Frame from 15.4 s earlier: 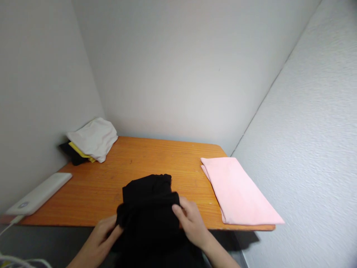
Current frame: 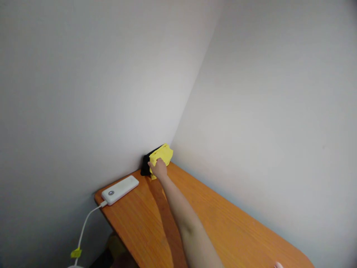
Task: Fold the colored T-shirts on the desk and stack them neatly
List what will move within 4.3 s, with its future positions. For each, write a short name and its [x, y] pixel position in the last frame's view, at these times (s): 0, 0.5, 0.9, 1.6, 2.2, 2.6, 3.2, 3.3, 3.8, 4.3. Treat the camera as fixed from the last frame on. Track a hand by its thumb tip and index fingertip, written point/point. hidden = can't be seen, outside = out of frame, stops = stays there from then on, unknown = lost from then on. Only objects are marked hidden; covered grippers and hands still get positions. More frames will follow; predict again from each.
yellow T-shirt: [161, 156] [191, 163] outside outside outside outside outside outside [218, 256] [214, 267]
right hand: [151, 163]/[156, 162] [206, 164]/[201, 161] outside outside outside unknown

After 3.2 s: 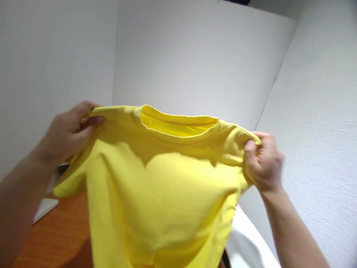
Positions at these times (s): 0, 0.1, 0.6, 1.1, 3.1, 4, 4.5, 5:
yellow T-shirt: [165, 197] [166, 178] [163, 175] [160, 183] [145, 204] [145, 193] [145, 186] [148, 186]
right hand: [247, 140]/[245, 134] [224, 119]/[223, 118] [187, 204]/[188, 188] [200, 179]/[199, 166] [139, 145]/[141, 143] unknown

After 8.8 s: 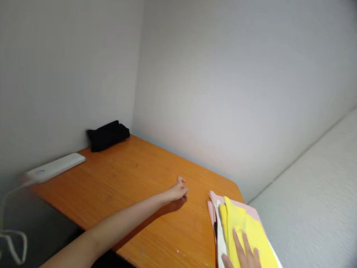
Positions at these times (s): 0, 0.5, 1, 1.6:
yellow T-shirt: [245, 234] [234, 211] stops
black T-shirt: [108, 136] [108, 133] [149, 185] [141, 211]
left hand: [190, 185]/[186, 183] [108, 140]/[104, 137] [147, 207]/[147, 211] [129, 195]/[131, 184]

